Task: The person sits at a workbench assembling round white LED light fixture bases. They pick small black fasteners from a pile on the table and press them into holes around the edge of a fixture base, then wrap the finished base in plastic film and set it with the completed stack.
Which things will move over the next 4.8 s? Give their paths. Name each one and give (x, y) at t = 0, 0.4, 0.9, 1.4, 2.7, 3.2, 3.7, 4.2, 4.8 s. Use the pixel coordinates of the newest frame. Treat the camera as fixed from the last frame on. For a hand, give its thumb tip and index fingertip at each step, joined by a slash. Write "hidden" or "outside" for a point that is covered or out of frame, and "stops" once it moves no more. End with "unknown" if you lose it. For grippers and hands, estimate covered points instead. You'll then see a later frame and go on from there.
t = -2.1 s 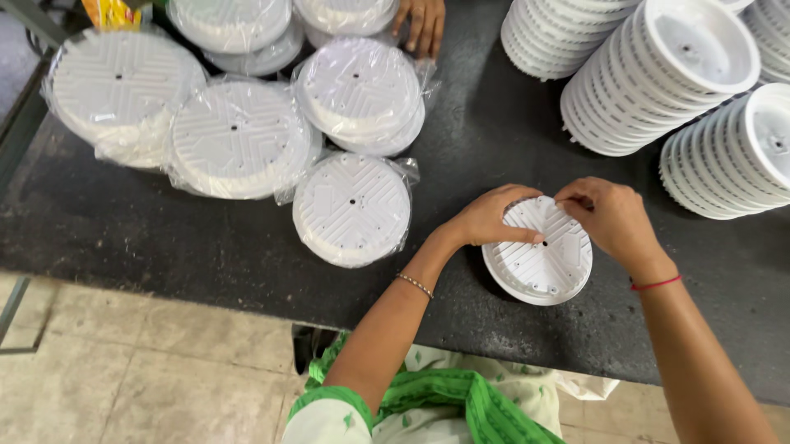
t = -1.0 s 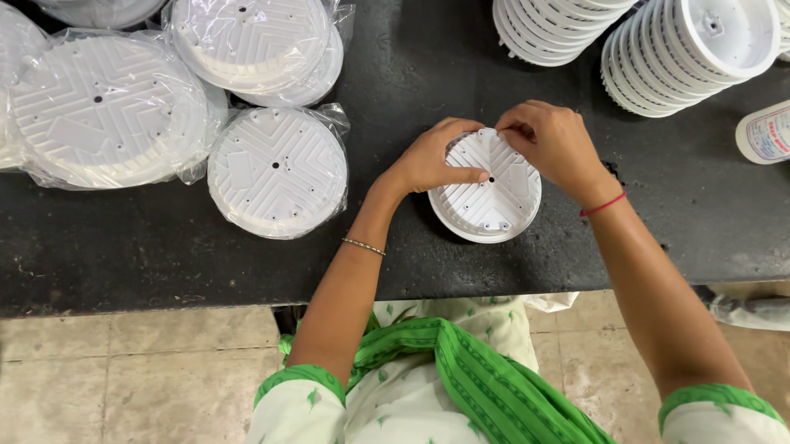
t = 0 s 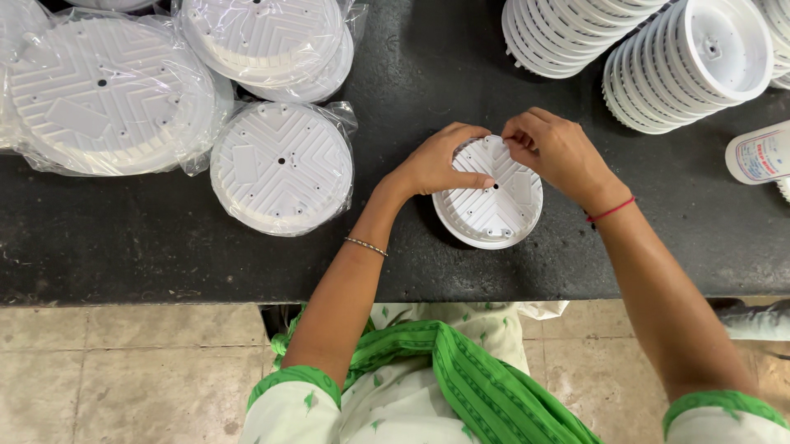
right hand: (510, 147)/(510, 136) (500, 145)/(498, 130) (492, 143)/(489, 135) (497, 141)/(494, 131) (509, 162)/(507, 144) (504, 234)/(500, 223) (498, 237)/(496, 228) (498, 238)/(492, 234) (490, 235)/(484, 230)

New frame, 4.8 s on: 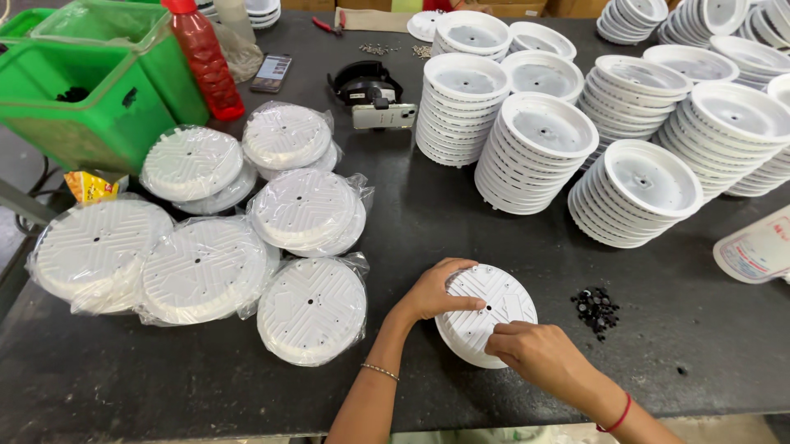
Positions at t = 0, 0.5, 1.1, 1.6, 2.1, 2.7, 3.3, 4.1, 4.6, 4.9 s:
round white ribbed fixture base: (488, 313) (489, 313) (482, 313) (481, 315) (485, 314) (485, 316) (498, 328) (475, 313) stops
small black rubber plug: hidden hidden hidden hidden hidden hidden hidden (597, 337) (605, 353) (602, 350)
left hand: (480, 309)/(475, 266) (480, 310)/(475, 268) (474, 307)/(469, 266) (475, 310)/(471, 269) (470, 292)/(470, 265) (454, 280)/(460, 263) (463, 290)/(451, 270) (449, 268)/(451, 264) stops
right hand: (498, 355)/(492, 350) (500, 356)/(491, 349) (494, 363)/(490, 352) (529, 340)/(526, 324) (569, 325)/(567, 314) (551, 354)/(541, 341) (544, 347)/(551, 343) (602, 346)/(608, 339) (612, 358)/(616, 350) (608, 356)/(613, 349)

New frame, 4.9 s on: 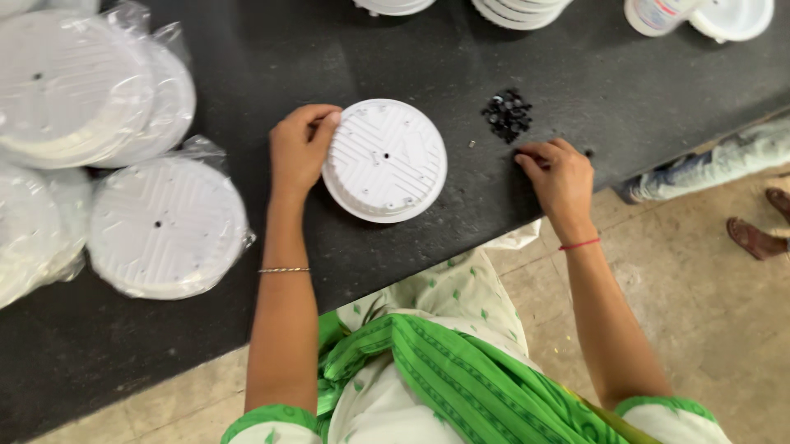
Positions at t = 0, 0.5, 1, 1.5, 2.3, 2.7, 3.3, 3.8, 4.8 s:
round white ribbed fixture base: (385, 159) (395, 153) (396, 153) (397, 152) (398, 154) (394, 158) (393, 158) (409, 209) hidden
small black rubber plug: (516, 153) (405, 150) (391, 153) (391, 154) (403, 152) (399, 153) (394, 154) (409, 206) hidden
left hand: (336, 115)/(336, 110) (346, 112)/(345, 109) (349, 111)/(349, 107) (350, 110)/(351, 109) (350, 111)/(350, 107) (350, 115)/(351, 112) (341, 105)/(345, 113) (317, 100)/(328, 95) (323, 96)/(328, 93)
right hand: (521, 158)/(525, 149) (415, 157)/(409, 142) (402, 156)/(395, 146) (401, 158)/(392, 147) (406, 156)/(375, 83) (398, 160)/(364, 93) (466, 151)/(461, 133) (468, 211)/(452, 200) outside

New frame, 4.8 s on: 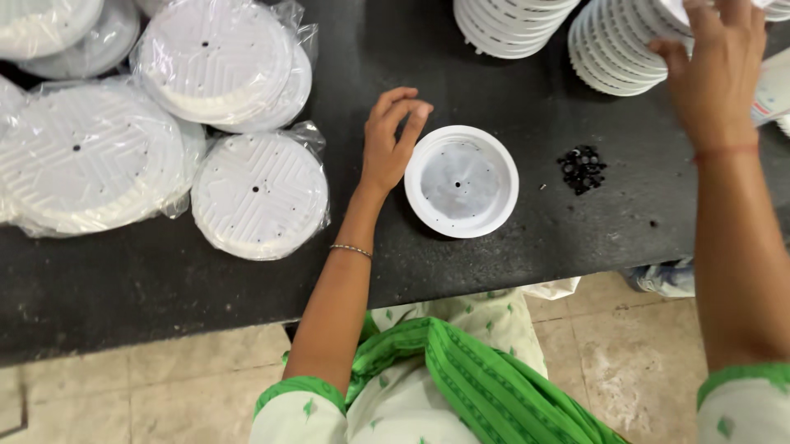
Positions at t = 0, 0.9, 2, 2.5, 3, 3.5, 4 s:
round white ribbed fixture base: (704, 10) (450, 173) (442, 186) (442, 186) (434, 186) (428, 184) (427, 182)
pile of small black plugs: (581, 169) (581, 169) (580, 157) (553, 151) (555, 150) hidden hidden
left hand: (422, 109)/(425, 107) (427, 130)/(431, 123) (432, 137)/(428, 127) (432, 137)/(429, 127) (422, 140)/(422, 129) (418, 136)/(416, 129) (418, 133)/(415, 127)
right hand: (679, 46)/(678, 24) (493, 208)/(479, 199) (531, 162)/(566, 125) (528, 162)/(576, 128) (570, 144)/(567, 135) (533, 134)/(540, 134) (521, 135)/(528, 130)

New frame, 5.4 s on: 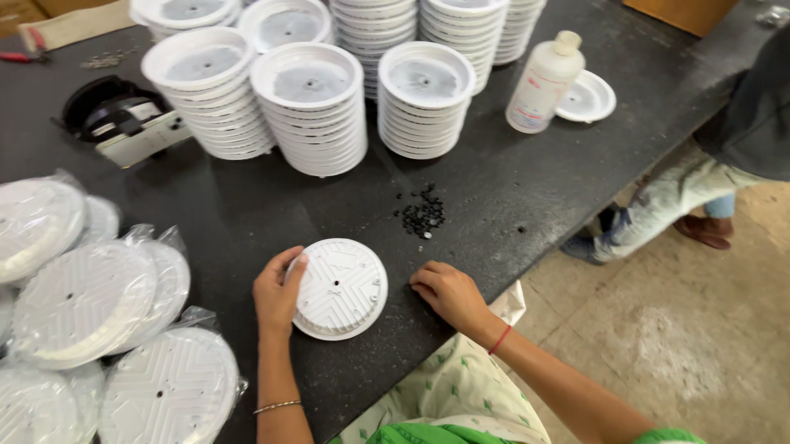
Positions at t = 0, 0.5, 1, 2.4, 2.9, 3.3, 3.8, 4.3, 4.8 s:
round white ribbed fixture base: (337, 287) (345, 287) (353, 281) (351, 284) (352, 284) (342, 289) (345, 289) (349, 286) (350, 284)
small metal screw: (420, 249) (420, 249) (420, 249) (420, 249) (420, 249) (420, 249) (427, 247) (410, 265) (391, 285)
small black rubber plug: (411, 285) (413, 282) (377, 264) (345, 283) (353, 281) (340, 286) stops
left hand: (304, 258)/(301, 250) (312, 253)/(310, 246) (322, 248)/(315, 243) (318, 245)/(319, 245) (296, 241)/(303, 237) (286, 242)/(293, 236) (282, 248)/(295, 242) (288, 244)/(300, 240) (292, 242)/(301, 238)
right hand: (418, 289)/(416, 283) (424, 285)/(419, 275) (389, 266)/(381, 253) (355, 274)/(329, 236) (359, 281)/(322, 239) (343, 284)/(311, 240) (434, 246)/(435, 237) (418, 262)/(417, 254) (396, 285)/(395, 275)

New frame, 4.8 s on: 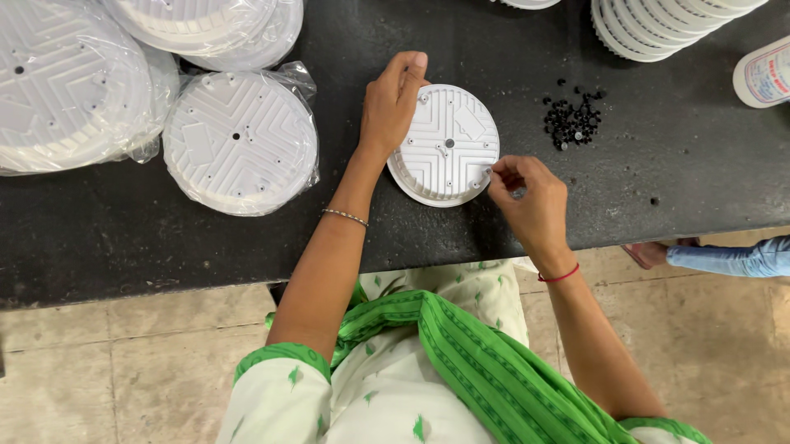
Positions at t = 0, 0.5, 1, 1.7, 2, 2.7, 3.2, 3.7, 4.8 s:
small metal screw: (490, 171) (486, 173) (486, 172) (476, 183) (476, 186) (475, 155) (430, 94) stops
left hand: (421, 59)/(423, 62) (425, 60)/(428, 64) (425, 60)/(425, 62) (427, 60)/(427, 61) (427, 61)/(427, 60) (425, 78)/(423, 57) (432, 81)/(426, 55) stops
right hand: (494, 175)/(499, 165) (493, 174)/(497, 165) (491, 174)/(496, 165) (486, 188)/(486, 178) (484, 188)/(485, 177) (482, 156)/(484, 147) (442, 98)/(439, 84) stops

